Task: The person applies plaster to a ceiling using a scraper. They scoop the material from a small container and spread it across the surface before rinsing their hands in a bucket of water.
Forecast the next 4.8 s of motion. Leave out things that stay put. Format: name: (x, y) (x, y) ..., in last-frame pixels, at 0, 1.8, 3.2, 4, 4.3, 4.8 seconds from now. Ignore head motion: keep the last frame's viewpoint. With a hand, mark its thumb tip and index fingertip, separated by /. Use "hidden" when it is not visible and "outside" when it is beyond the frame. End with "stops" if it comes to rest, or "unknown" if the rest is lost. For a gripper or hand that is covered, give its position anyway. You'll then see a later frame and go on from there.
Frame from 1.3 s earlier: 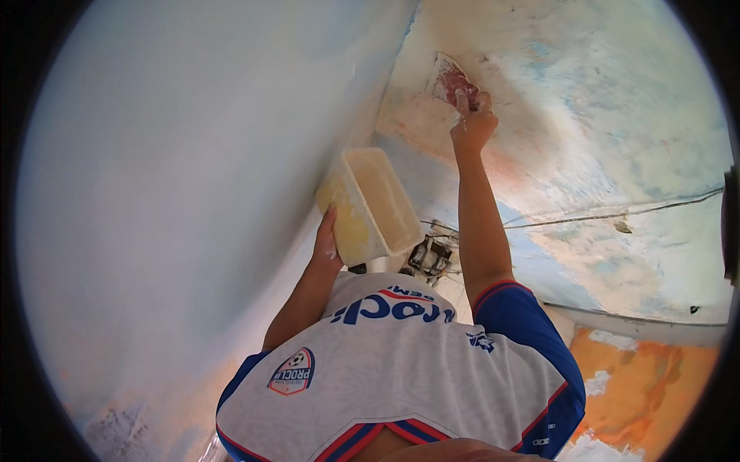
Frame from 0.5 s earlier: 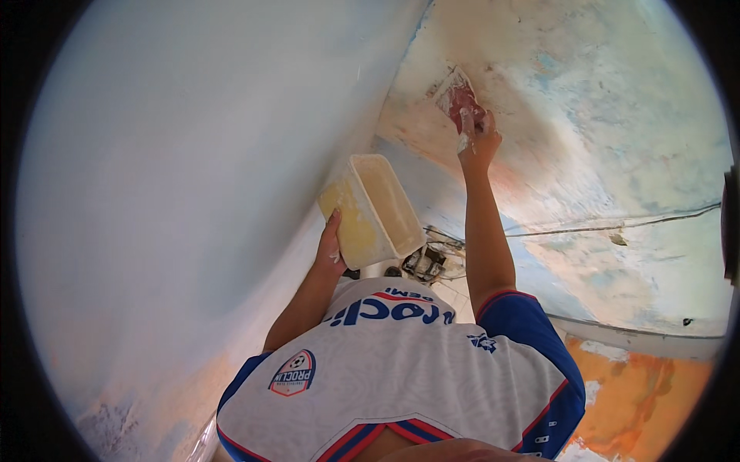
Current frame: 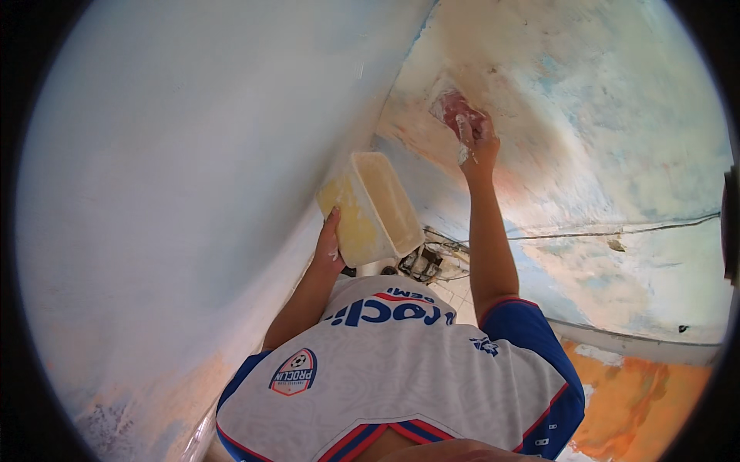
red plastic scraper: (454, 109) (512, 60) (464, 100) (540, 67) (486, 75) (447, 114)
right hand: (460, 117)/(469, 113) (498, 64)/(496, 58) (472, 113)/(469, 100) (533, 77)/(529, 67) (500, 93)/(500, 80) (448, 128)/(441, 114)

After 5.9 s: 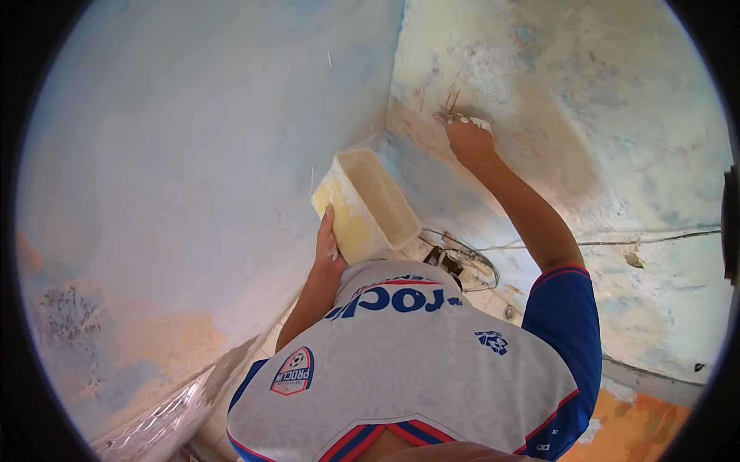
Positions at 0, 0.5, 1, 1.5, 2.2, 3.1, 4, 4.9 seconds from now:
red plastic scraper: (451, 118) (455, 128) (486, 84) (499, 60) (491, 60) (455, 159) (496, 104) (478, 146)
right hand: (458, 125)/(451, 116) (454, 140)/(451, 125) (494, 102)/(491, 83) (497, 73)/(502, 58) (500, 85)/(491, 54) (465, 163)/(454, 146) (505, 125)/(497, 103) (485, 160)/(480, 142)

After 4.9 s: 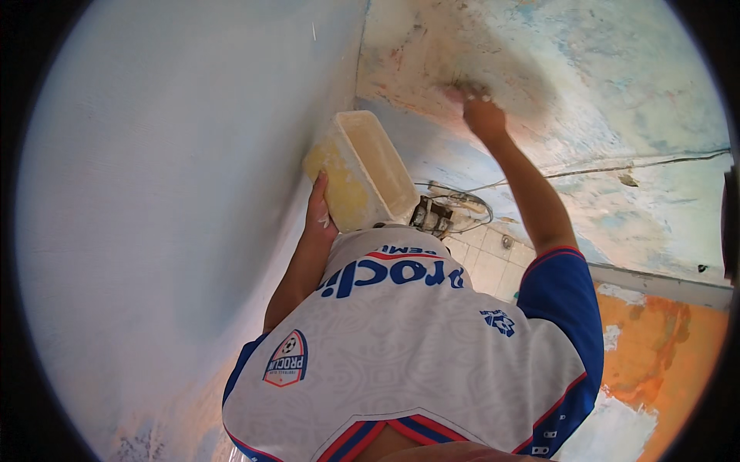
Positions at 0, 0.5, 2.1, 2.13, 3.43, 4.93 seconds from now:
red plastic scraper: (464, 92) (459, 88) (465, 91) (469, 82) (464, 115) (470, 25)
rectangular plastic plaster container: (360, 171) hidden (358, 184) (358, 186) (363, 200) (371, 193)
right hand: (473, 106)/(465, 88) (467, 100)/(458, 83) (475, 103)/(467, 88) (480, 94)/(473, 81) (465, 117)/(456, 107) (476, 50)/(467, 32)

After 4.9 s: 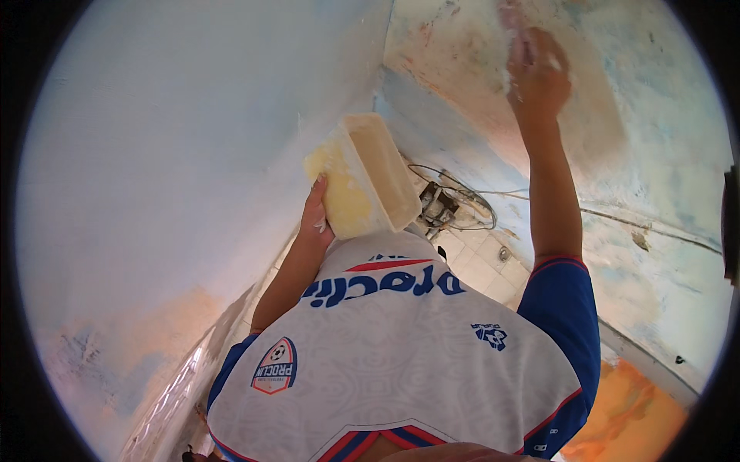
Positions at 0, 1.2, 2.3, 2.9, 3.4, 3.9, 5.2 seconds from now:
red plastic scraper: (513, 23) outside (571, 19) (597, 86) (575, 68) (501, 209) (553, 359)
rectangular plastic plaster container: (362, 176) (363, 168) (324, 187) (317, 191) (315, 190) (348, 178) hidden
left hand: (323, 173)/(342, 168) (326, 172)/(345, 161) (279, 179)/(305, 172) (273, 183)/(298, 175) (271, 184)/(296, 174) (296, 166)/(334, 155) unknown
right hand: (514, 52)/(508, 29) (478, 11)/outside (564, 48)/(573, 34) (583, 105)/(588, 98) (587, 104)/(596, 92) (510, 247)/(511, 251) (549, 375)/(563, 373)

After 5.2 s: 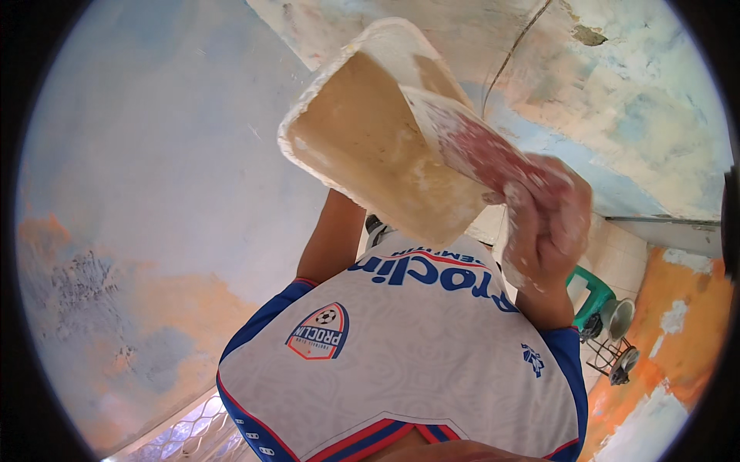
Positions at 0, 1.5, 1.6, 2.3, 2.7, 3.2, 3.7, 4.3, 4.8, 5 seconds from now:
red plastic scraper: (468, 141) (433, 129) (429, 132) (349, 110) (290, 105) (292, 79) (284, 97) (369, 101) (482, 81) (519, 79)
rectangular plastic plaster container: hidden hidden hidden hidden hidden (305, 85) (305, 91) (366, 91) (420, 91) (437, 95)
right hand: (513, 186)/(520, 159) (459, 162)/(444, 128) (455, 166)/(436, 133) (368, 131)/(341, 105) (317, 119)/(299, 100) (287, 93)/(288, 80) (285, 107)/(289, 104) (381, 108)/(373, 105) (506, 91)/(502, 70) (537, 97)/(540, 80)

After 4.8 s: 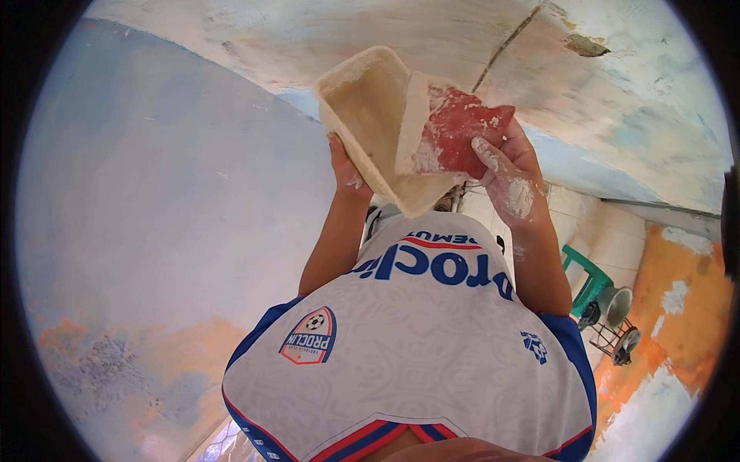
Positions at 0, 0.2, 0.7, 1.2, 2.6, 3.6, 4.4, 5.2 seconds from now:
red plastic scraper: (449, 129) (496, 120) (513, 145) (494, 145) (443, 126) (342, 109) (295, 41) outside
rectangular plastic plaster container: (384, 127) (404, 128) (427, 119) (434, 130) (416, 134) (305, 113) (284, 124) (274, 123)
left hand: (329, 133)/(359, 107) (353, 133)/(382, 112) (378, 121)/(406, 109) (389, 129)/(420, 115) (373, 131)/(406, 113) (267, 112)/(292, 102) (253, 129)/(275, 116) (241, 134)/(263, 115)
right hand: (478, 142)/(474, 110) (518, 144)/(523, 119) (532, 166)/(530, 150) (527, 167)/(523, 149) (473, 161)/(464, 138) (353, 117)/(354, 105) (301, 51)/(308, 25) unknown

